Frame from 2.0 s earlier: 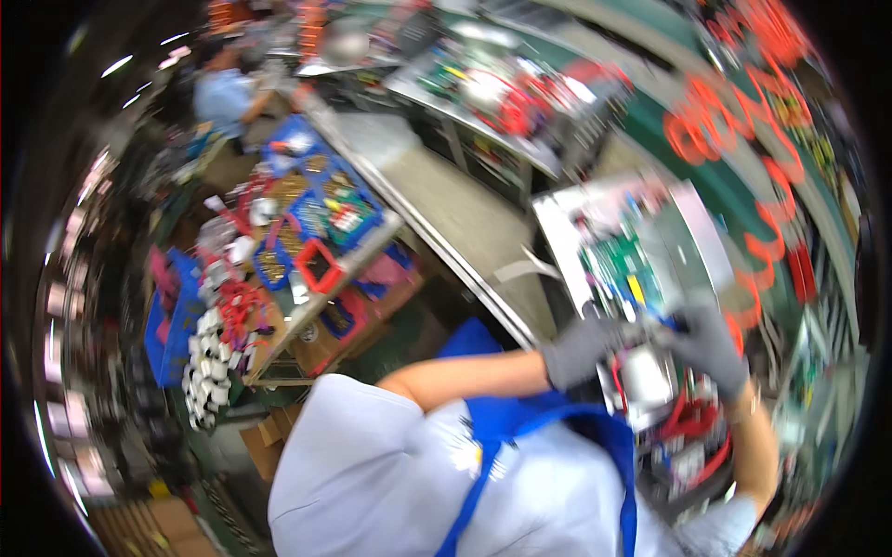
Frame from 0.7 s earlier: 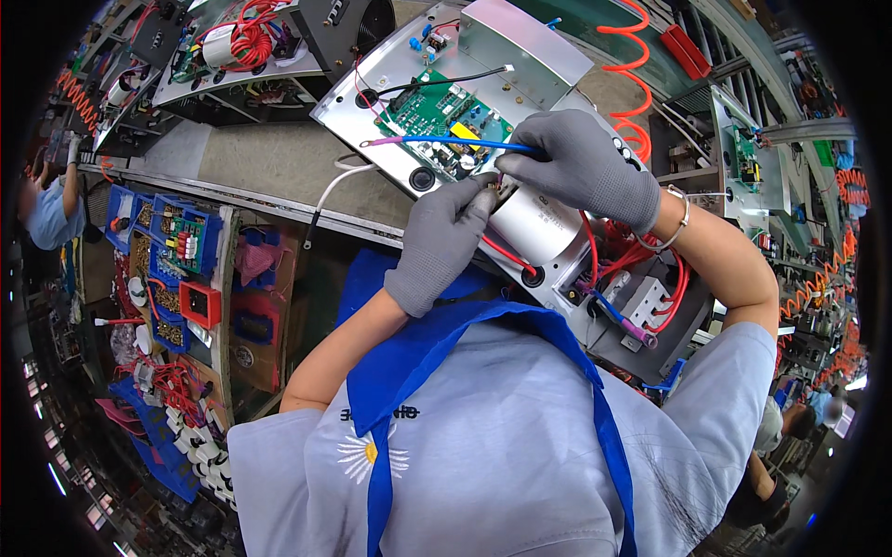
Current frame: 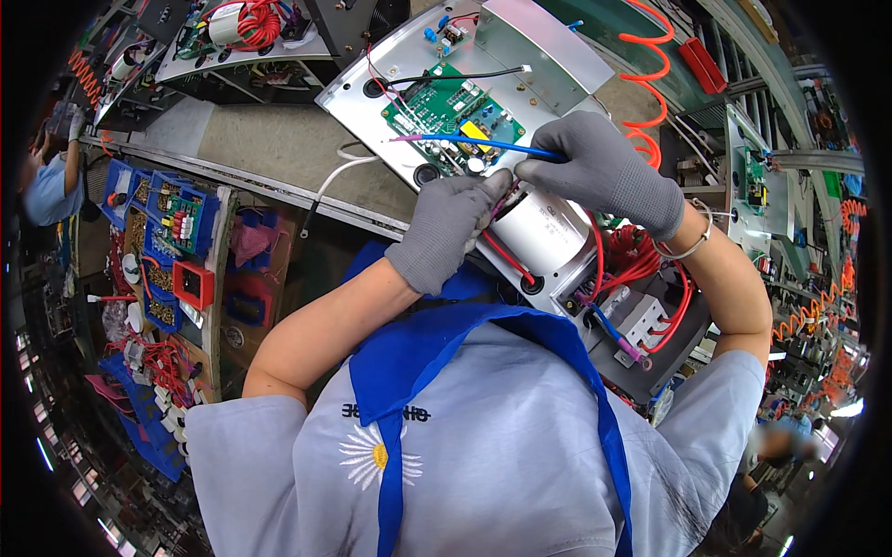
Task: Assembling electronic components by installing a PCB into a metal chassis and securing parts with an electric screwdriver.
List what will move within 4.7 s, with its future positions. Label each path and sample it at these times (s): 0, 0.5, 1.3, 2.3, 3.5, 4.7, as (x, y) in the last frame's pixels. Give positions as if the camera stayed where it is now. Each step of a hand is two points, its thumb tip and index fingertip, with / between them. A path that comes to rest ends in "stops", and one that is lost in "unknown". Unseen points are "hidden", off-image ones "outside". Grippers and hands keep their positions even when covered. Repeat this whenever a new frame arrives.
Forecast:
blue wire with pink-sleeved ring terminals: (485, 142) (490, 149) (480, 159) (472, 158) (483, 152) (598, 286)
left hand: (503, 178)/(509, 207) (505, 170)/(503, 197) (489, 172)/(486, 190) (494, 167)/(493, 191) (488, 169)/(485, 196) (519, 284)/(529, 286)
right hand: (526, 168)/(549, 171) (530, 168)/(544, 165) (521, 184)/(530, 168) (521, 177)/(538, 169) (524, 174)/(535, 155) (576, 287)/(586, 269)

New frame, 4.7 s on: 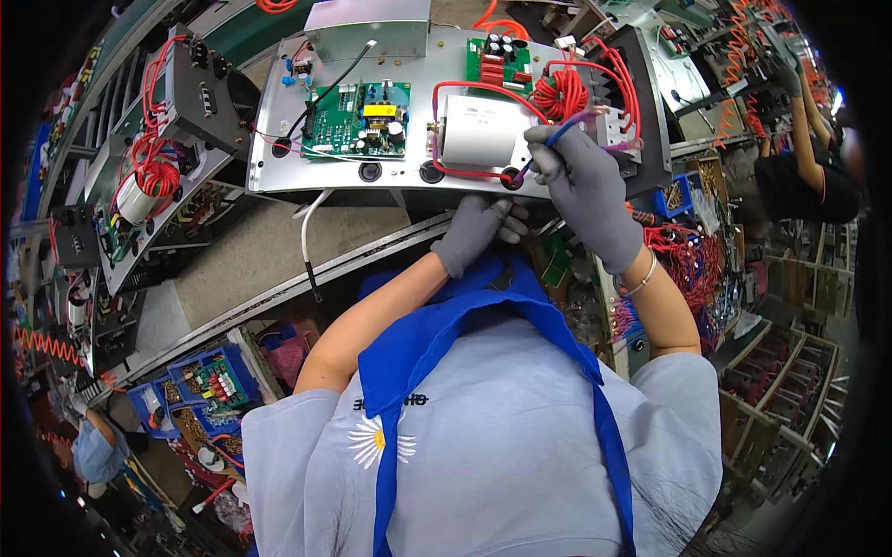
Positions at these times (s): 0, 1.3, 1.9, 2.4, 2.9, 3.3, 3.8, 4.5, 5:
blue wire with pink-sleeved ring terminals: (555, 136) (509, 170) (498, 168) (502, 167) (499, 166) hidden hidden hidden hidden
blue wire with pink-sleeved ring terminals: (596, 152) (596, 152) (596, 152) (596, 152) (596, 152) (596, 152) (577, 139) (558, 127) (556, 131)
left hand: (506, 200)/(516, 197) (506, 187)/(496, 158) (508, 167)/(492, 145) (499, 168)/(490, 147) (498, 157)/(480, 143) (520, 171)/(499, 143) (607, 148)/(659, 137) (535, 116)/(531, 105) (520, 116)/(534, 126)
right hand: (540, 150)/(535, 133) (505, 178)/(509, 157) (491, 180)/(502, 168) (493, 182)/(501, 168) (495, 181)/(501, 169) (500, 179)/(526, 136) (518, 159)/(529, 144) stops

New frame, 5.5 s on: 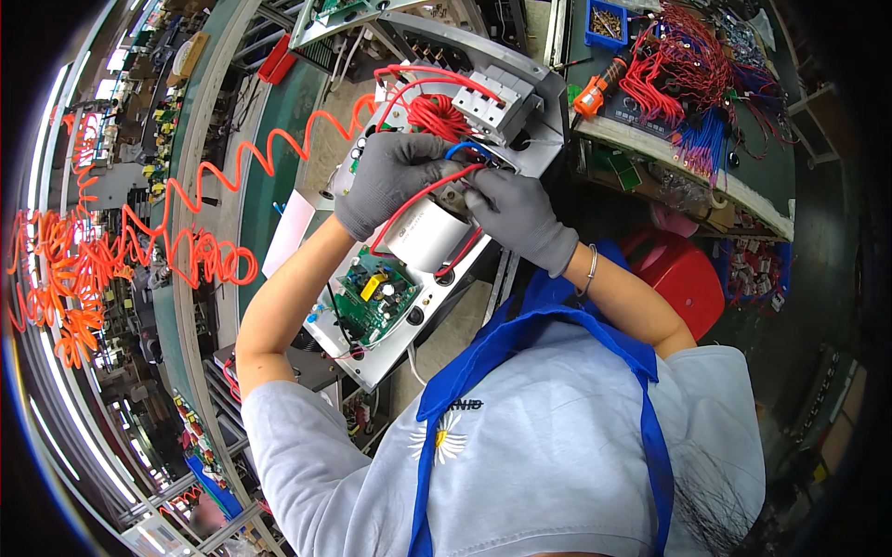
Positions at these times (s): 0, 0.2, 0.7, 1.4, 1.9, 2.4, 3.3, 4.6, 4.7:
blue wire with pink-sleeved ring terminals: (461, 146) (460, 154) (460, 156) (461, 157) (464, 158) (464, 173) stops
left hand: (458, 174)/(459, 163) (452, 179)/(453, 167) (461, 186)/(457, 183) (456, 181)/(449, 182) (436, 192)/(448, 170) (428, 185)/(437, 181) (442, 185)/(443, 189) (449, 192)/(445, 190) (449, 194)/(445, 190)
right hand: (471, 194)/(471, 185) (471, 196)/(468, 185) (467, 204)/(473, 199) (466, 208)/(473, 202) (465, 215)/(457, 196) (464, 196)/(461, 200) (467, 216)/(462, 203) (464, 198)/(471, 210) (465, 200)/(467, 205)

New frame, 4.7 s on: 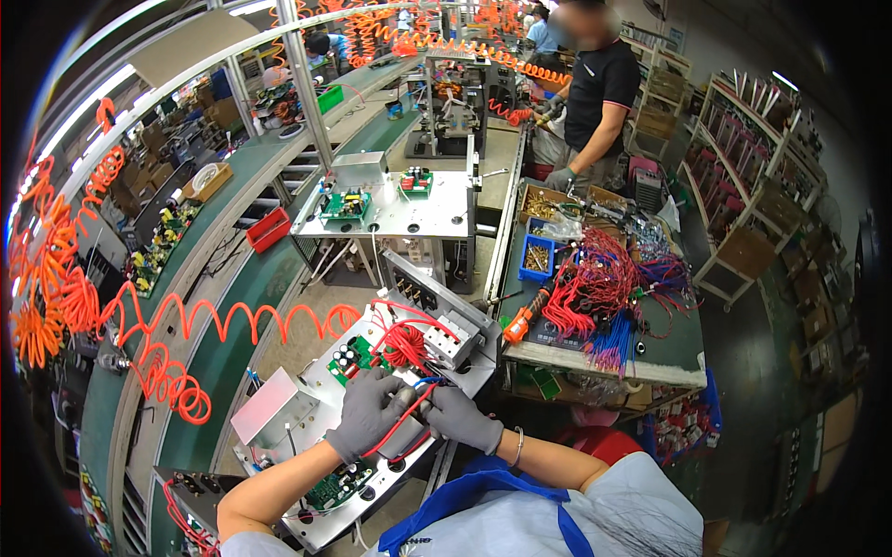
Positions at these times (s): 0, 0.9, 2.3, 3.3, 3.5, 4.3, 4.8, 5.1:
metal wrench with taped handle: hidden hidden hidden outside outside (463, 418) (432, 414) (436, 420)
left hand: (409, 398)/(405, 394) (420, 386)/(416, 384) (372, 491)/(363, 491) outside outside (353, 392)/(356, 381) (407, 373)/(405, 378) (411, 373)/(407, 370)
right hand: (418, 404)/(417, 409) (428, 390)/(425, 395) (415, 376)/(414, 371) (422, 409)/(418, 369) (415, 510)/(391, 479) (485, 429)/(473, 420) (453, 439)/(443, 411) (453, 454)/(434, 444)

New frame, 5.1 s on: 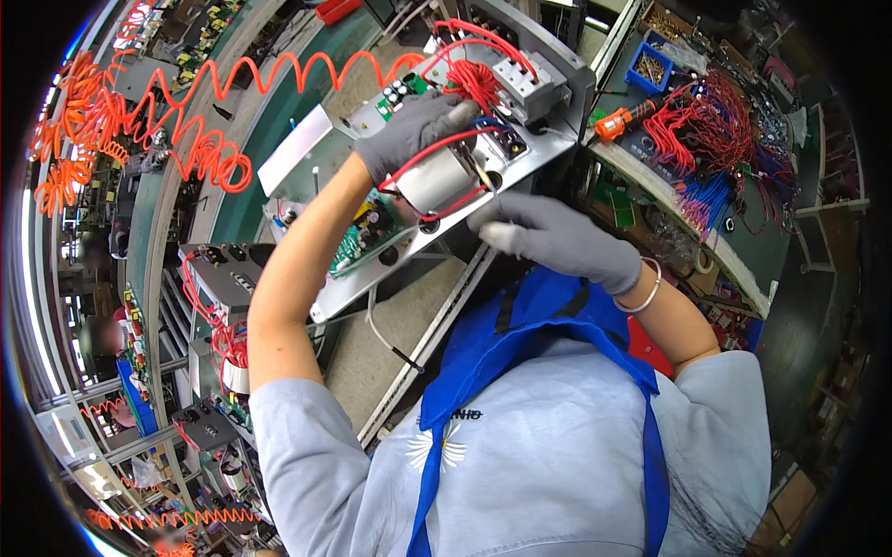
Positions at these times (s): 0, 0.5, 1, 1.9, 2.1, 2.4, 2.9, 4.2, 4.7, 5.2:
metal wrench with taped handle: (486, 181) (512, 152) (518, 149) (503, 190) (514, 180) (512, 177) (519, 157) (513, 190) (495, 181) (474, 164)
left hand: (469, 118)/(468, 121) (471, 121)/(468, 116) (475, 114)/(458, 130) (478, 112)/(464, 124) (473, 114)/(463, 126) (477, 114)/(466, 131) (473, 116)/(459, 128) (475, 108)/(453, 131) (470, 114)/(464, 123) (504, 224)/(529, 197)
right hand: (495, 228)/(478, 213) (498, 167)/(493, 203) (507, 180)/(501, 182) (514, 163)/(493, 195) (531, 131)/(488, 188) (531, 128)/(487, 180) (525, 125)/(485, 170) (516, 153)/(497, 201) (516, 224)/(502, 210) (497, 239)/(489, 211)

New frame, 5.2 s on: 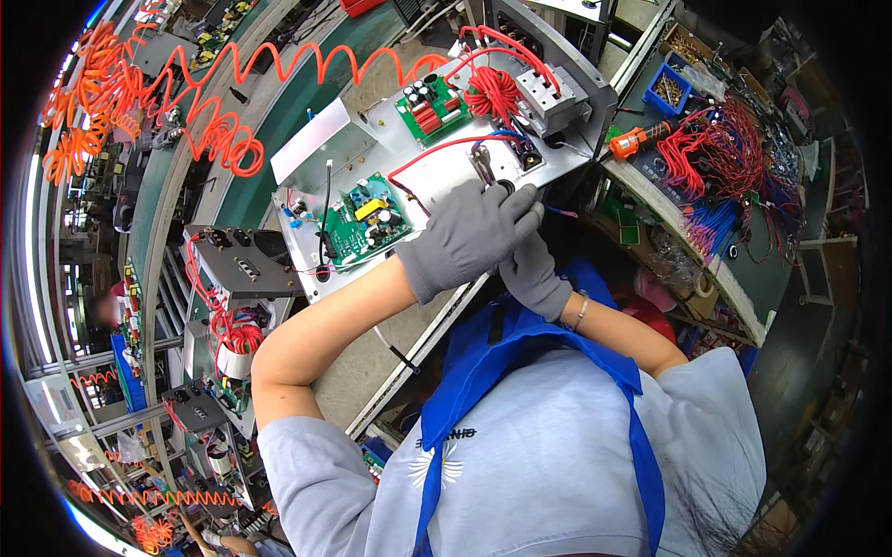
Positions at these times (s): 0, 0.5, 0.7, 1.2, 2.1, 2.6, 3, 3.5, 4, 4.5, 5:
metal wrench with taped handle: (486, 170) (536, 194) (543, 203) (521, 206) (506, 218) (439, 233) (420, 235) (439, 231) (438, 229) (436, 239) (427, 232)
left hand: (512, 233)/(538, 209) (559, 220)/(563, 196) (563, 227)/(563, 213) (467, 189)/(446, 133) (475, 221)/(459, 155) (453, 243)/(465, 239) (377, 198)/(391, 186) (392, 193)/(382, 148) (409, 188)/(486, 170) (417, 186)/(489, 175) (406, 186)/(483, 174)
right hand: (503, 246)/(498, 217) (568, 240)/(592, 188) (543, 250)/(545, 204) (530, 232)/(527, 192) (546, 237)/(535, 221) (466, 280)/(455, 251) (458, 272)/(447, 270) (452, 260)/(449, 243) (451, 266)/(450, 223) (437, 290)/(429, 270) (421, 258)/(418, 264)

